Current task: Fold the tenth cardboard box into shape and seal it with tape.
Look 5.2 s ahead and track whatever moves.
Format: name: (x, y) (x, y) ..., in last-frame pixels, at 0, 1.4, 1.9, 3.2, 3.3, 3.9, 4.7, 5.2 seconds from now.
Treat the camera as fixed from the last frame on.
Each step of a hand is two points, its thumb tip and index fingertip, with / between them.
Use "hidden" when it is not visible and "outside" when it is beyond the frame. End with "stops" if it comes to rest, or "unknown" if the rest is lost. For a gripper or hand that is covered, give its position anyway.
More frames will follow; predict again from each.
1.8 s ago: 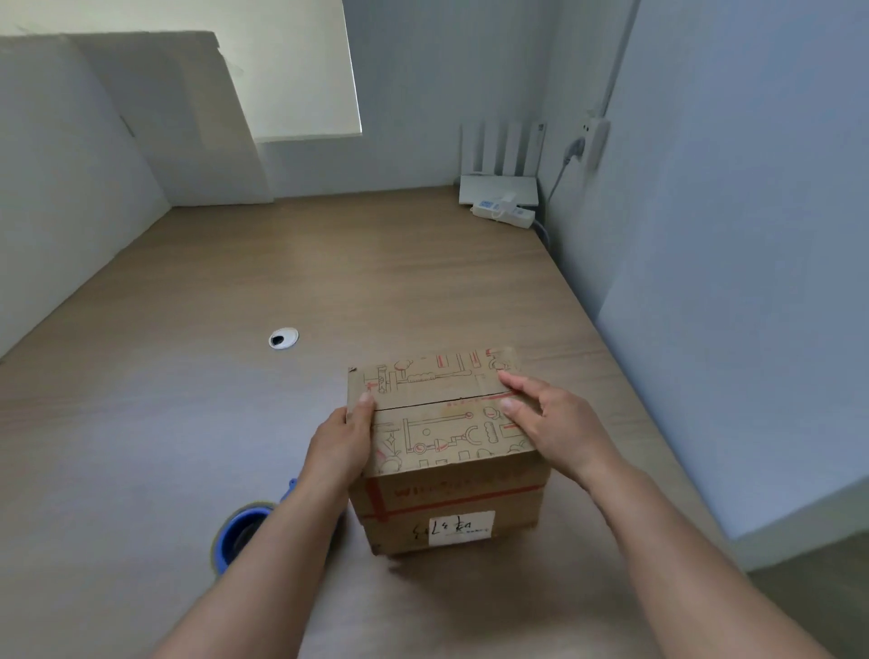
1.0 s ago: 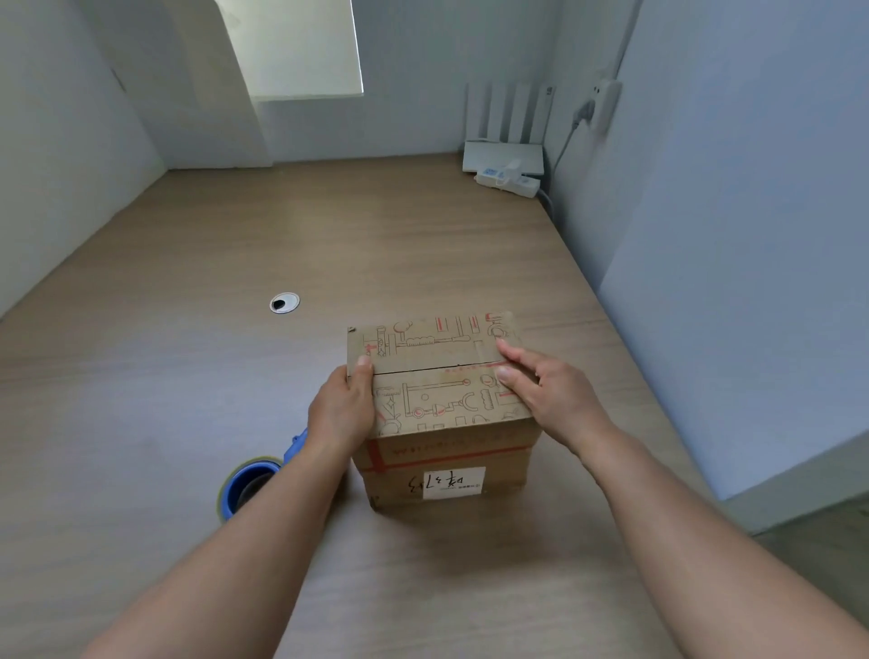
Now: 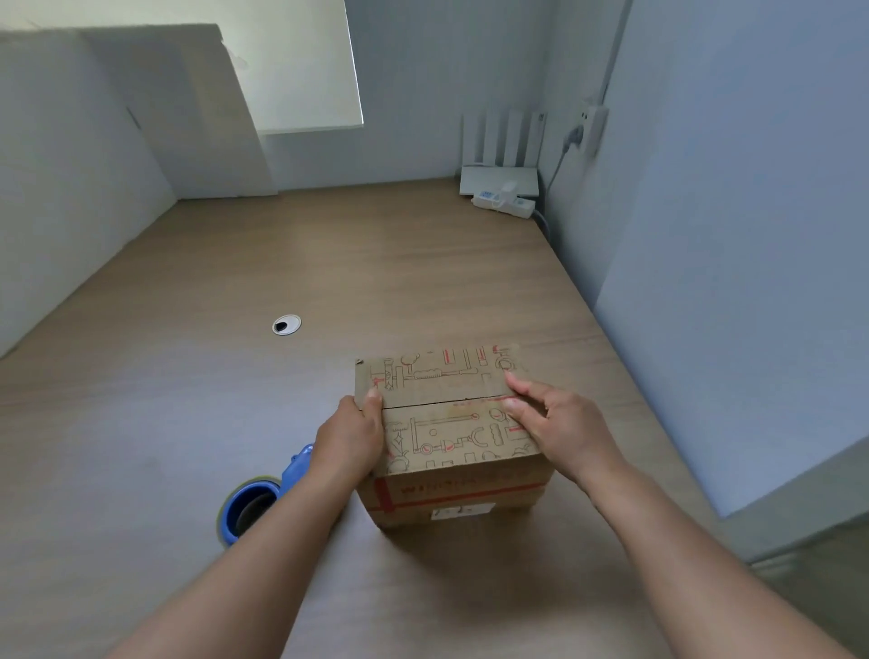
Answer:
brown printed cardboard box: (451, 428) (434, 480) (414, 475) (408, 474) (418, 482) stops
blue tape dispenser with tape roll: (266, 500) (266, 500) (266, 500) (299, 399) (366, 425) (392, 444) (362, 442) (367, 445)
left hand: (368, 383)/(366, 405) (363, 430)/(359, 458) (362, 452)/(333, 412) (312, 420)/(299, 414) (366, 458)/(357, 438) (391, 476)/(380, 446) (386, 441)/(357, 438) (396, 447)/(364, 436)
right hand: (503, 396)/(504, 367) (482, 434)/(482, 403) (463, 436)/(462, 403) (465, 439)/(459, 407) (464, 440)/(459, 407) (449, 433)/(451, 405) (504, 417)/(497, 427) (491, 423)/(491, 441)

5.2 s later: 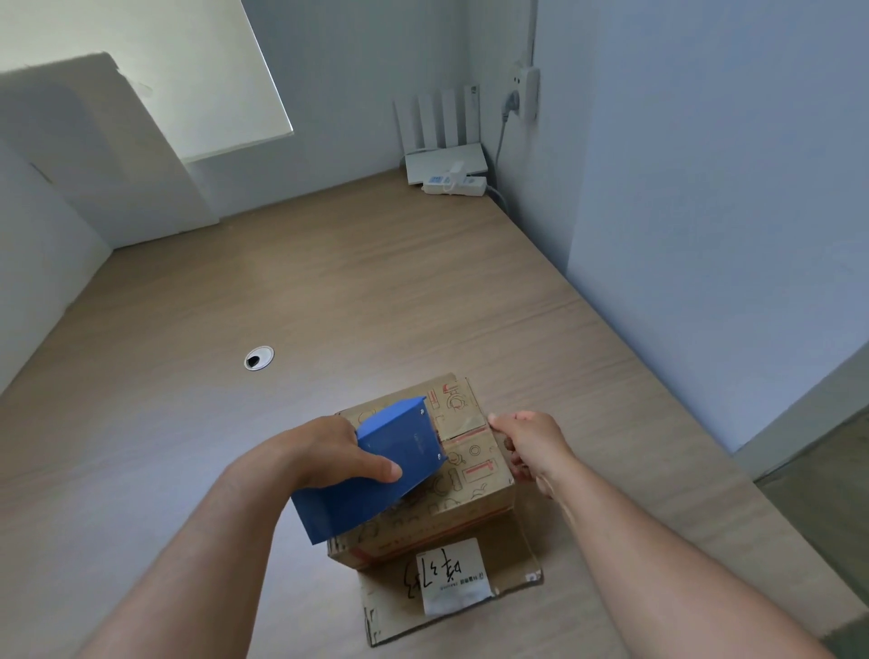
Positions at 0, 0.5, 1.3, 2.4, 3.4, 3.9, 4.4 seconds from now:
brown printed cardboard box: (441, 492) (441, 492) (396, 488) (392, 486) (398, 473) (396, 484) (426, 484)
blue tape dispenser with tape roll: (369, 473) (366, 470) (202, 519) (243, 502) (243, 522) stops
left hand: (400, 466)/(364, 462) (401, 462)/(365, 459) (205, 529)/(216, 528) (261, 513)/(239, 523) (364, 438)/(301, 478) (350, 455)/(320, 488) (395, 537)/(316, 457)
right hand: (491, 415)/(495, 433) (481, 410)/(487, 439) (474, 411)/(484, 442) (463, 407)/(470, 434) (410, 426)/(473, 408) (415, 425)/(470, 411) (429, 397)/(435, 359)

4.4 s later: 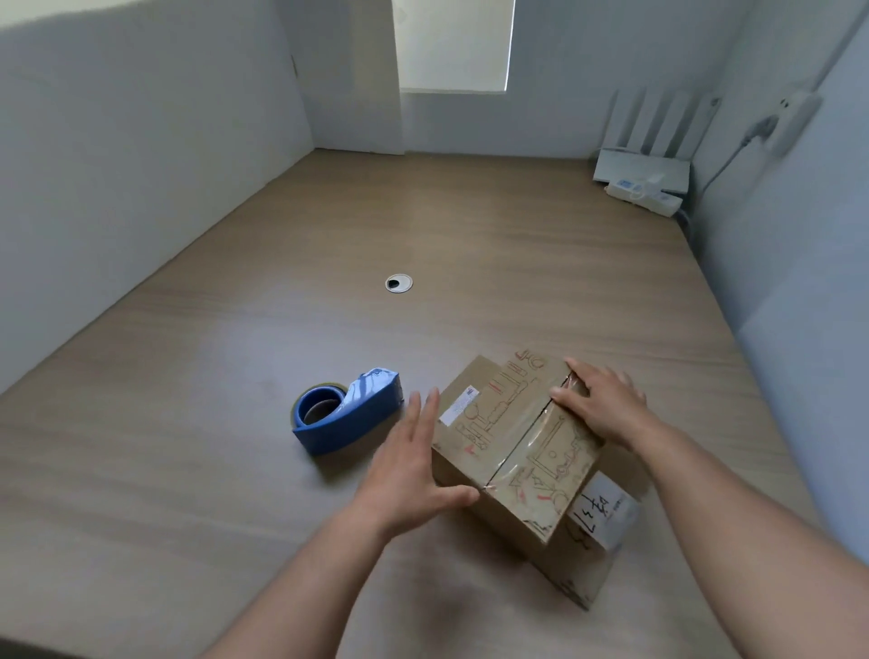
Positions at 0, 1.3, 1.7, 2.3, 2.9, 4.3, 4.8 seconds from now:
brown printed cardboard box: (527, 459) (516, 414) (511, 399) (540, 402) stops
blue tape dispenser with tape roll: (348, 413) (350, 401) (361, 402) (466, 418) (475, 429) (368, 452) (391, 447)
left hand: (479, 488)/(437, 386) (381, 416)/(348, 407) (375, 413)/(344, 426) (455, 459)/(462, 423) (482, 453)/(461, 433) (401, 451)/(357, 455) (430, 444)/(389, 439)
right hand: (550, 385)/(567, 354) (544, 467)/(533, 420) (532, 455)/(525, 407) (547, 433)/(554, 386) (556, 403)/(545, 400) (612, 451)/(612, 464) (607, 465)/(622, 487)

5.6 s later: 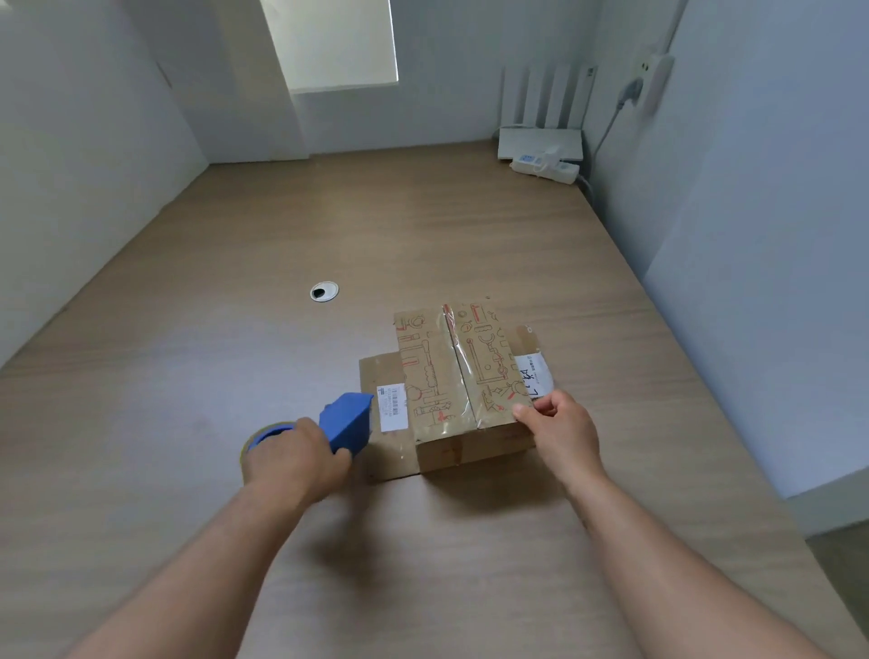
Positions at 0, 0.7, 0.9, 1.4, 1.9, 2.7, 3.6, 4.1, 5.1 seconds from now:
brown printed cardboard box: (459, 387) (459, 386) (461, 384) (466, 382) (468, 380) (470, 392) (519, 377) (543, 404) (483, 408)
blue tape dispenser with tape roll: (319, 429) (312, 464) stops
left hand: (333, 438)/(307, 431) (439, 405)/(403, 406) (449, 407)/(406, 418) (464, 433)/(409, 426) (408, 437)/(421, 434) (418, 448)/(409, 465) (476, 379)/(442, 354) (490, 375)/(434, 347) (469, 426)/(447, 444)
right hand: (515, 401)/(529, 413) (508, 394)/(528, 403) (480, 403)/(531, 400) (497, 422)/(529, 394) (525, 415)/(535, 417) (526, 431)/(543, 439) (542, 381)/(574, 337) (589, 363)/(608, 314) (496, 443)/(552, 367)

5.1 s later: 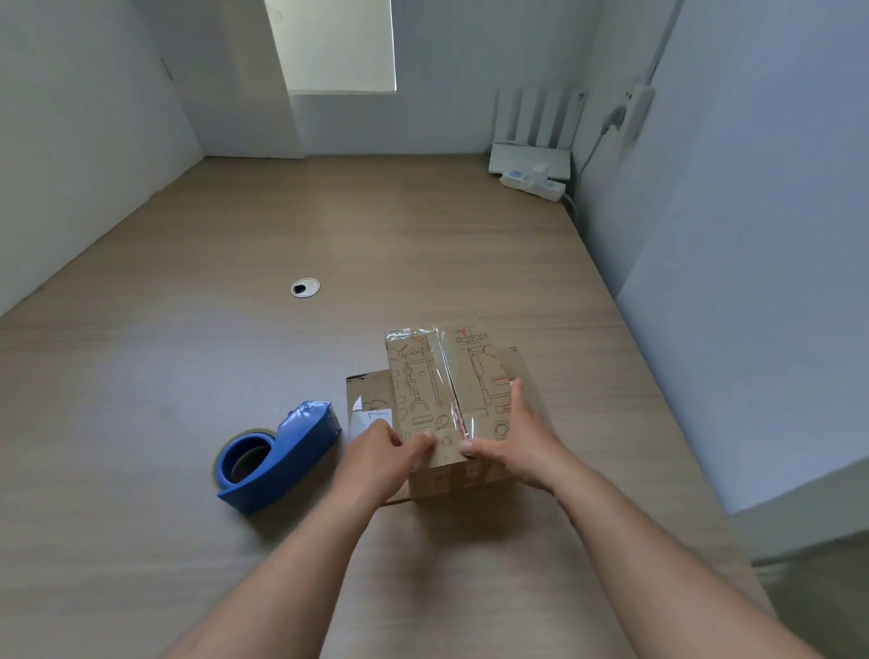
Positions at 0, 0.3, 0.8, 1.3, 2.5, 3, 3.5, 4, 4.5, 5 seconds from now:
brown printed cardboard box: (445, 410) (439, 402) (439, 404) (447, 409) (447, 409) (447, 409) (444, 402) (441, 406) (432, 389) (427, 387)
blue tape dispenser with tape roll: (277, 457) (283, 439) (305, 422) (371, 406) (320, 472) (330, 476) (332, 471) (309, 482) (272, 431) (251, 467)
left hand: (429, 427)/(406, 443) (318, 445)/(274, 430) (311, 439)/(289, 433) (364, 440)/(371, 401) (348, 478)/(325, 472) (366, 472)/(337, 474) (365, 466)/(341, 466) (344, 462)/(305, 466) (274, 442)/(257, 442) (318, 438)/(305, 416)
right hand: (455, 445)/(517, 375) (445, 439)/(506, 370) (446, 442)/(502, 375) (429, 385)/(425, 350) (547, 432)/(539, 446) (532, 439)/(531, 449) (513, 419)/(513, 432) (517, 418)/(515, 433) (488, 406)/(491, 421) (481, 402)/(486, 420)

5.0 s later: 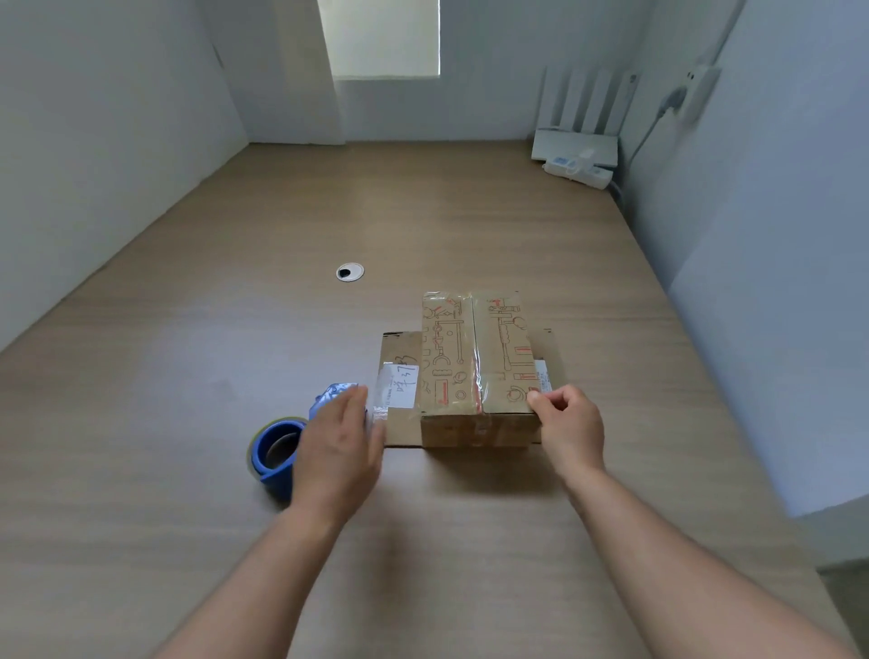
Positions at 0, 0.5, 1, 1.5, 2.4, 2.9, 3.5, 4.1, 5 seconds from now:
brown printed cardboard box: (478, 372) (474, 366) (474, 369) (474, 367) (476, 373) (473, 369) (476, 370) (505, 441) (497, 368)
left hand: (375, 417)/(360, 395) (465, 384)/(431, 409) (468, 416)/(418, 411) (421, 412)/(434, 396) (428, 425)/(422, 434) (445, 386)/(419, 355) (445, 391)/(419, 355) (454, 354)/(453, 379) (420, 346)/(416, 363)
right hand: (535, 389)/(539, 407) (478, 387)/(545, 397) (496, 415)/(540, 393) (528, 407)/(540, 412) (529, 423)/(537, 416) (509, 366)/(530, 375) (524, 429)/(537, 357) (545, 347)/(531, 394) (576, 357)/(571, 379)

